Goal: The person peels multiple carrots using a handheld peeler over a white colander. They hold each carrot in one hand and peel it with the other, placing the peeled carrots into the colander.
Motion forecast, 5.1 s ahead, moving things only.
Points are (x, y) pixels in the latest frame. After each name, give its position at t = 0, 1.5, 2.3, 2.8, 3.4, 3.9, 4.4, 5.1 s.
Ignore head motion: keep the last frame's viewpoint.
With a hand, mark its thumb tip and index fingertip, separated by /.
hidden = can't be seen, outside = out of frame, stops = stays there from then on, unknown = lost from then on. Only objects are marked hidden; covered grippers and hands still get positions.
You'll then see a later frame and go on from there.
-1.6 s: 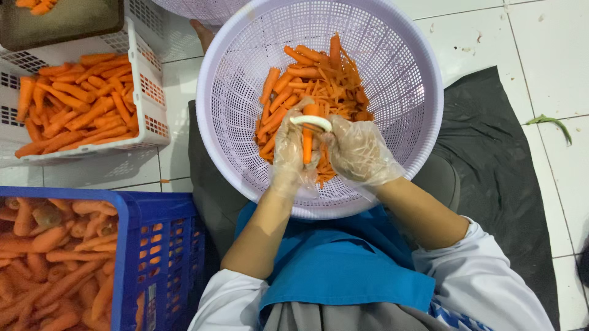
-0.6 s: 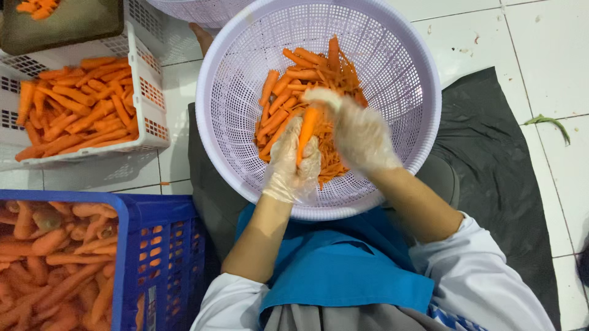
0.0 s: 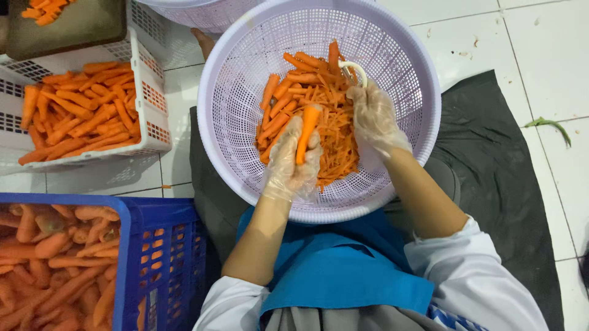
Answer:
white handheld peeler: (355, 70) (341, 84) (379, 63) (355, 68) (326, 110) (311, 131) (320, 114) (324, 99)
tapered orange carrot: (306, 132) (360, 141) (339, 127) (326, 118) (314, 130) (314, 124) (309, 134) (312, 126)
left hand: (293, 124)/(309, 115) (302, 123)/(317, 113) (319, 173)/(322, 153) (319, 114)/(324, 106) (302, 125)/(313, 134) (301, 124)/(317, 132) (299, 120)/(316, 121) (297, 123)/(312, 143)
right hand: (352, 82)/(343, 85) (344, 102)/(348, 101) (373, 83)/(364, 94) (345, 87)/(336, 91) (335, 113)/(343, 123) (324, 131)/(333, 132) (333, 122)/(335, 128) (335, 107)/(333, 107)

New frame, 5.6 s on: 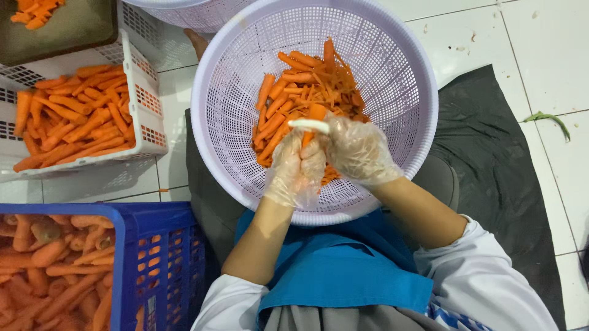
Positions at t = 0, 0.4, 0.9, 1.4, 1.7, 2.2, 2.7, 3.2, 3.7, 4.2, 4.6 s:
white handheld peeler: (310, 125) (336, 84) (375, 86) (357, 78) (360, 81) (351, 76) (316, 123) (317, 106) (318, 97) (314, 98) (306, 123)
tapered orange carrot: (312, 126) (314, 121) (151, 61) hidden hidden hidden hidden hidden hidden hidden hidden
thick orange carrot: (265, 91) (265, 91) (265, 91) (271, 88) (274, 86) (297, 85) (314, 133) (307, 136) (304, 134) stops
left hand: (297, 119)/(315, 123) (327, 127)/(318, 108) (161, 69)/(143, 66) (261, 71)/(260, 68) (266, 106)/(268, 103) (291, 82)/(280, 77) (296, 131)/(312, 131) (293, 133)/(316, 133) (288, 130)/(316, 137) (291, 133)/(315, 136) (285, 130)/(308, 137)
right hand: (320, 128)/(328, 116) (315, 113)/(315, 106) (363, 110)/(360, 110) (349, 98)/(350, 99) (352, 96)/(353, 94) (345, 92)/(340, 95) (320, 125)/(335, 131) (325, 111)/(336, 121) (332, 105)/(342, 115) (328, 103)/(336, 109) (320, 122)/(327, 127)

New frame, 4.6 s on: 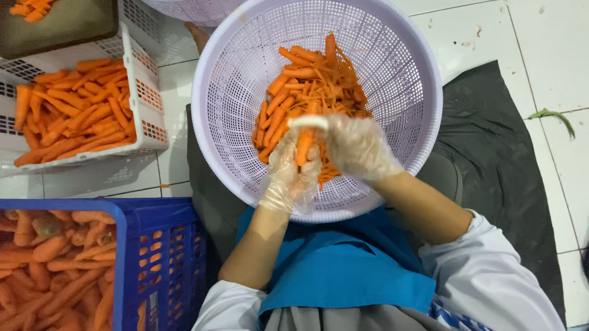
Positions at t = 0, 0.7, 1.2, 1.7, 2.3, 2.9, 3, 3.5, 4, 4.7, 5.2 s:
white handheld peeler: (309, 122) (342, 74) (343, 72) (348, 73) (351, 78) (328, 102) (314, 126) (317, 124) (311, 131) (360, 68) (358, 68)
thick orange carrot: (306, 135) (311, 132) (309, 133) (310, 131) (320, 141) (313, 127) (318, 126) (316, 127) (318, 128) stops
left hand: (289, 129)/(311, 136) (292, 130)/(315, 128) (292, 130)/(311, 134) (287, 131)/(313, 131) (318, 122)/(321, 117) (296, 119)/(309, 116) (306, 131)/(309, 118) (301, 123)/(318, 127) (302, 127)/(318, 129) (302, 128)/(326, 128) (302, 126)/(325, 129)
right hand: (324, 121)/(331, 126) (350, 88)/(346, 105) (352, 90)/(344, 105) (352, 94)/(348, 102) (329, 110)/(331, 114) (346, 114)/(337, 115) (335, 123)/(336, 128) (328, 133)/(327, 118) (325, 134)/(332, 130) (365, 83)/(363, 92) (363, 80)/(359, 96)

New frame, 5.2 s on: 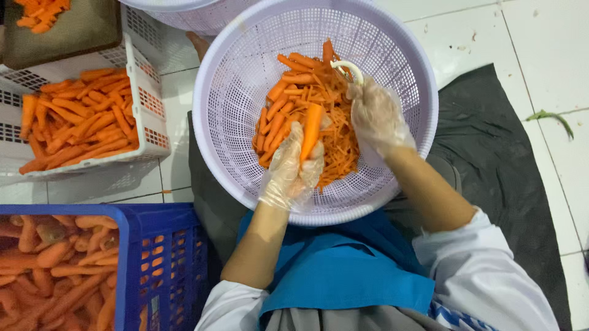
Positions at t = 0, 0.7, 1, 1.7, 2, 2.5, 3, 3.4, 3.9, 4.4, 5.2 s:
white handheld peeler: (350, 68) (309, 129) (362, 63) (340, 71) (321, 87) (330, 80) (352, 84) (367, 87) (359, 92) (367, 81) (355, 67)
thick orange carrot: (310, 132) (308, 128) (307, 134) (307, 133) (306, 130) (303, 132) (329, 125) (169, 57) hidden hidden hidden
long curved orange carrot: hidden hidden hidden hidden hidden hidden hidden hidden hidden (279, 96) (312, 134)
left hand: (296, 127)/(319, 129) (292, 122)/(309, 139) (289, 125)/(313, 125) (290, 122)/(311, 128) (287, 125)/(314, 130) (290, 125)/(305, 147) (328, 156)/(311, 111) (174, 82)/(180, 72) (271, 115)/(273, 108) (275, 90)/(269, 83) (298, 136)/(313, 136)
right hand: (355, 79)/(352, 95) (320, 127)/(320, 114) (362, 67)/(355, 72) (347, 82)/(345, 97) (333, 103)/(352, 111) (339, 101)/(345, 114) (334, 112)/(332, 111) (345, 103)/(344, 106) (340, 109)/(340, 108) (345, 96)/(342, 98) (361, 79)/(359, 92)

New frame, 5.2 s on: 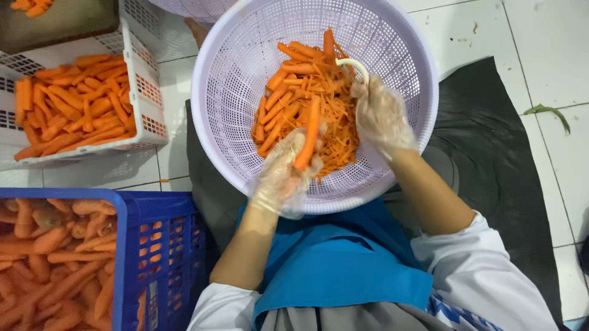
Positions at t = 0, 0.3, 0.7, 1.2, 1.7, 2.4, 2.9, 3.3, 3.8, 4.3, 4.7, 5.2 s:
white handheld peeler: (355, 66) (312, 115) (306, 116) (304, 110) (314, 95) (332, 80) (337, 81) (343, 69) (334, 74) (335, 91) (339, 67) (302, 131)
long curved orange carrot: (311, 134) (308, 143) (302, 142) (299, 139) (299, 137) (301, 133) (301, 136) (306, 140) (304, 146) (292, 122) (317, 136) (304, 132)
left hand: (297, 136)/(311, 136) (297, 136)/(310, 129) (285, 132)/(304, 123) (284, 128)/(303, 130) (281, 129)/(303, 128) (282, 132)/(301, 126) (288, 132)/(303, 131) (290, 137)/(309, 134) (296, 138)/(307, 138) (292, 122)/(295, 108) (295, 125)/(315, 109) (290, 113)/(305, 93)
right hand: (361, 78)/(359, 92) (332, 112)/(332, 114) (325, 123)/(319, 122) (310, 118)/(326, 120) (319, 110)/(337, 112) (346, 102)/(341, 91) (346, 93)/(344, 96) (347, 77)/(346, 92) (340, 85)/(343, 104) (334, 91)/(312, 122) (321, 112)/(318, 108) (319, 141)/(323, 137)

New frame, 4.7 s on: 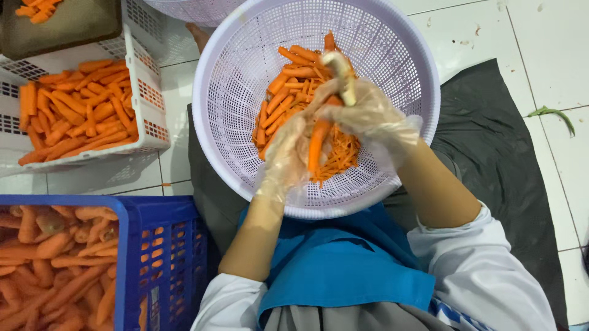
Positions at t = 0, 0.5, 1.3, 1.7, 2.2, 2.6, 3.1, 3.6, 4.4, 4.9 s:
white handheld peeler: (341, 68) (304, 131) (356, 58) (304, 128) (351, 60) (335, 72) (305, 131) (303, 135) (339, 77) (340, 76)
long curved orange carrot: (319, 136) (307, 133) (308, 133) (306, 131) (311, 132) (309, 131) (305, 129) (305, 130) (307, 138) (306, 135)
left hand: (297, 125)/(317, 110) (292, 114)/(307, 94) (295, 118)/(312, 117) (293, 124)/(306, 123) (298, 125)/(311, 123) (293, 124)/(317, 123) (296, 125)/(312, 129) (294, 126)/(306, 129) (294, 127)/(320, 127) (286, 128)/(312, 142)
right hand: (323, 113)/(319, 108) (321, 142)/(324, 137) (348, 80)/(348, 81) (322, 136)/(329, 136) (354, 78)/(358, 93) (347, 87)/(345, 95) (319, 132)/(322, 127) (320, 128)/(321, 118) (347, 89)/(354, 99) (350, 89)/(350, 92)

